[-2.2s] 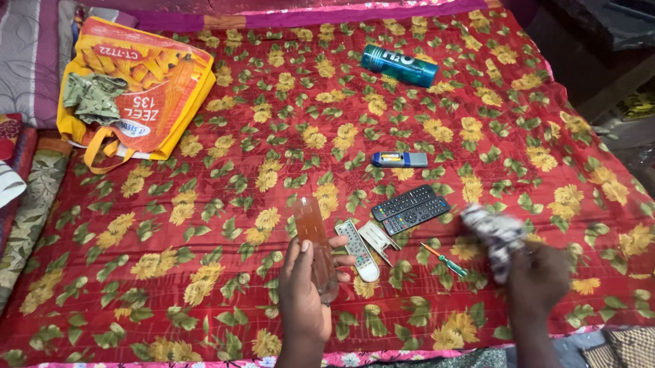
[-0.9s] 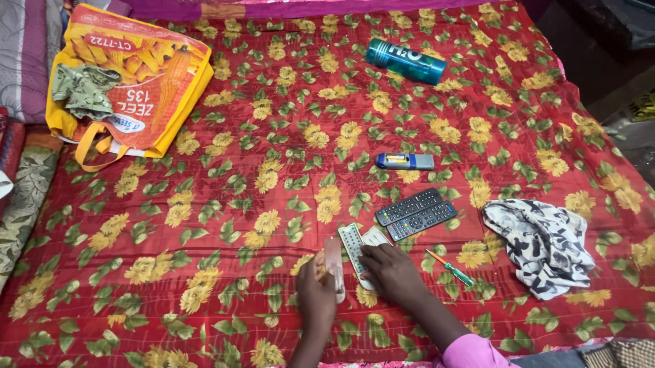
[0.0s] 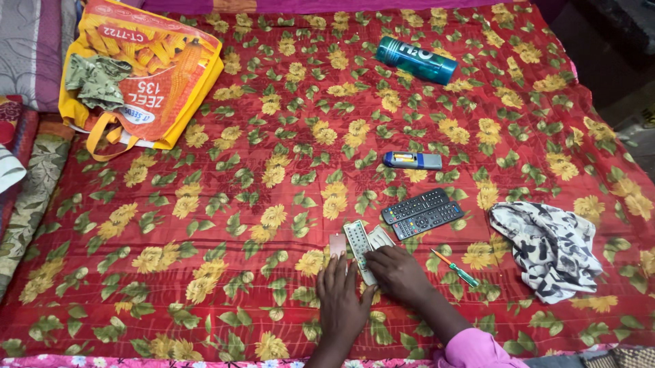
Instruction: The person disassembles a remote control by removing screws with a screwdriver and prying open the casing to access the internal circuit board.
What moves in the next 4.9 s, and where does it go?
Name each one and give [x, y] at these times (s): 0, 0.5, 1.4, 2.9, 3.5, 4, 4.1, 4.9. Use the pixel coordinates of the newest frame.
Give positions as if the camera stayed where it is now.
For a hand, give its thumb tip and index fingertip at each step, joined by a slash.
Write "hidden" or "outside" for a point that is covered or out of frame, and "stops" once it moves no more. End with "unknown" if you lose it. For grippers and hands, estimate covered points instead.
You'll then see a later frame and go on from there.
white remote back cover: [380, 238] [380, 238] [380, 238] [388, 249] [391, 246] [399, 248] stops
left hand: [373, 285]/[352, 261] [373, 288]/[354, 259] [373, 288]/[354, 261] [372, 288]/[351, 263] [369, 276]/[353, 265] [355, 258]/[350, 260] [359, 258]/[353, 259] [367, 268]/[364, 267]
right hand: [374, 275]/[368, 263] [373, 279]/[366, 266] [367, 274]/[368, 266] [375, 276]/[379, 262] [390, 263]/[402, 251] [380, 271]/[384, 263] [373, 274]/[377, 262] [370, 281]/[370, 261]

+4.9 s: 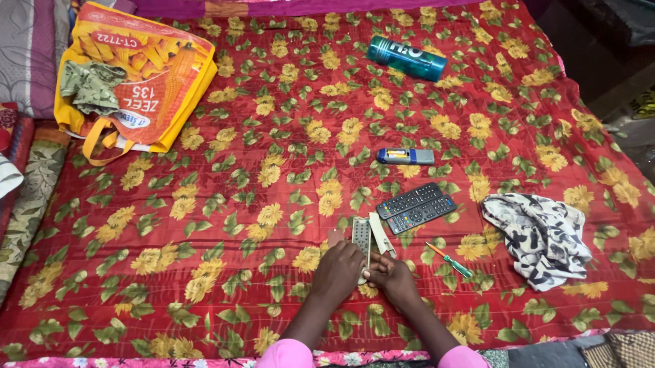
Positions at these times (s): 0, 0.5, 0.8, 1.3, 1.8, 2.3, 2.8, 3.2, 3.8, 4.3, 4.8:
white remote front casing with keypad: [361, 243] [363, 244] [361, 244] [371, 242] [390, 245] [362, 264] [368, 272] [376, 275] [378, 278] [374, 275] [356, 267]
green and orange screwdriver: [448, 260] [448, 260] [448, 260] [448, 260] [448, 260] [448, 260] [448, 260] [448, 260] [448, 260] [448, 260] [430, 250]
left hand: [363, 261]/[360, 260] [360, 264]/[361, 257] [361, 260]/[360, 259] [372, 264]/[370, 255] [369, 266]/[379, 260] [328, 242]/[390, 236] [330, 243]/[378, 216] [337, 243]/[392, 223] [346, 244]/[394, 225] [342, 241]/[388, 255] [323, 237]/[362, 218]
right hand: [367, 274]/[366, 255] [369, 270]/[369, 253] [369, 272]/[368, 254] [379, 277]/[377, 255] [401, 290]/[403, 252] [392, 301]/[397, 273] [381, 312]/[389, 296] [383, 311]/[387, 302] [385, 318]/[388, 305] [382, 316]/[386, 303] [431, 249]/[437, 245]

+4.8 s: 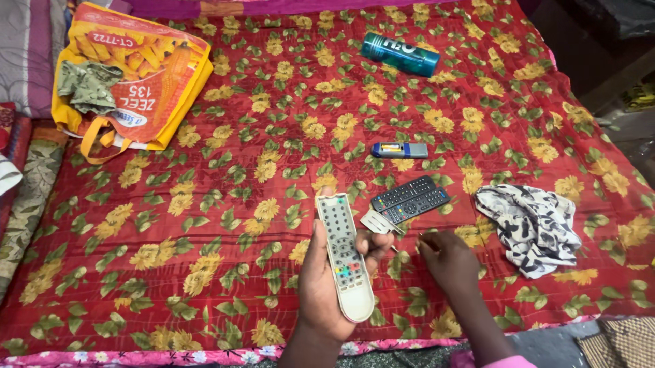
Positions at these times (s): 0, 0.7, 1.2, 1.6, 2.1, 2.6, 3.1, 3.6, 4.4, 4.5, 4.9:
green and orange screwdriver: [421, 241] [425, 242] [411, 262] [458, 289] [415, 332] [413, 328] [410, 327] [408, 323] [405, 329] [404, 329] [410, 323]
left hand: [311, 228]/[348, 209] [303, 223]/[350, 226] [305, 224]/[353, 227] [302, 227]/[349, 220] [303, 228]/[333, 198] [307, 227]/[358, 209] [310, 226]/[363, 230] [309, 228]/[339, 190] [310, 227]/[355, 206] [308, 228]/[349, 200] [309, 228]/[357, 208]
right hand: [420, 239]/[426, 235] [437, 252]/[439, 244] [418, 269]/[422, 264] [433, 281]/[439, 273] [378, 322]/[390, 311] [383, 312]/[394, 306] [380, 315]/[394, 307] [378, 307]/[396, 298] [371, 314]/[388, 308] [372, 313]/[389, 306] [376, 311]/[393, 304]

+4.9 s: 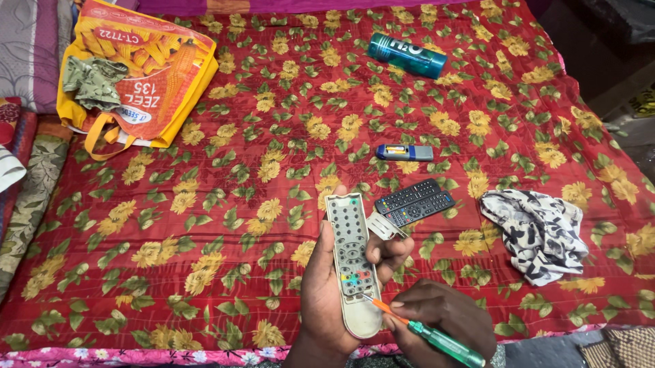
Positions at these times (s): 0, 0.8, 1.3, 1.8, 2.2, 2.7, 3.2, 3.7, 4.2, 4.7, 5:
green and orange screwdriver: [418, 327] [428, 318] [429, 317] [425, 313] [421, 328] [402, 336] [406, 332] [414, 324] [397, 345] [393, 340] [396, 336]
left hand: [317, 228]/[366, 210] [320, 227]/[360, 199] [321, 227]/[363, 202] [325, 229]/[353, 194] [325, 228]/[352, 193] [325, 228]/[350, 192] [328, 231]/[351, 194] [327, 230]/[350, 194] [323, 228]/[353, 197] [322, 233]/[341, 194] [322, 233]/[340, 194]
right hand: [383, 314]/[401, 308] [396, 310]/[409, 299] [398, 309]/[410, 298] [394, 305]/[407, 294] [390, 316]/[405, 309] [371, 322]/[387, 316] [378, 312]/[398, 312] [389, 305]/[408, 305] [369, 323]/[387, 322] [367, 323]/[387, 322] [370, 320]/[388, 316]

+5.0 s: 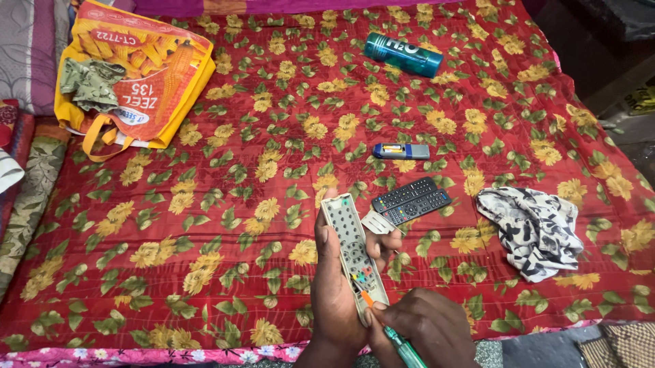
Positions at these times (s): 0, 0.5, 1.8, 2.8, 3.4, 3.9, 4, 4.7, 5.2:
green and orange screwdriver: [391, 333] [398, 329] [414, 299] [414, 307] [427, 285] [419, 293] [418, 293] [428, 290] [421, 294]
right hand: [366, 317]/[383, 313] [373, 316]/[385, 309] [382, 286]/[401, 281] [387, 292]/[399, 286] [402, 279]/[405, 276] [396, 288]/[400, 282] [395, 289]/[398, 281] [403, 278]/[415, 276] [395, 281]/[409, 274]

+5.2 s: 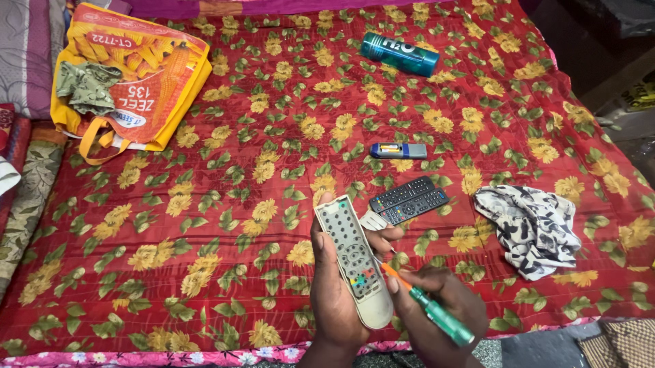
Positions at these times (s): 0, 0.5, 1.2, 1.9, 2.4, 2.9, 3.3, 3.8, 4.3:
white remote front casing with keypad: [353, 261] [354, 260] [360, 262] [363, 263] [366, 264] [366, 264] [369, 266] [374, 267] [376, 268]
green and orange screwdriver: [419, 294] [419, 288] [416, 292] [421, 269] [422, 275] [423, 262] [423, 268] [427, 271] [433, 257]
left hand: [312, 238]/[329, 195] [317, 238]/[333, 195] [322, 239]/[338, 195] [328, 237]/[344, 195] [331, 241]/[351, 201] [333, 240]/[347, 200] [335, 242]/[349, 201] [342, 243]/[353, 204] [347, 247]/[358, 205]
right hand: [393, 281]/[407, 275] [393, 279]/[403, 273] [392, 275]/[406, 270] [399, 267]/[399, 262] [402, 263]/[411, 257] [399, 260]/[402, 251] [401, 257]/[410, 251] [405, 255]/[417, 250] [410, 250]/[414, 242]

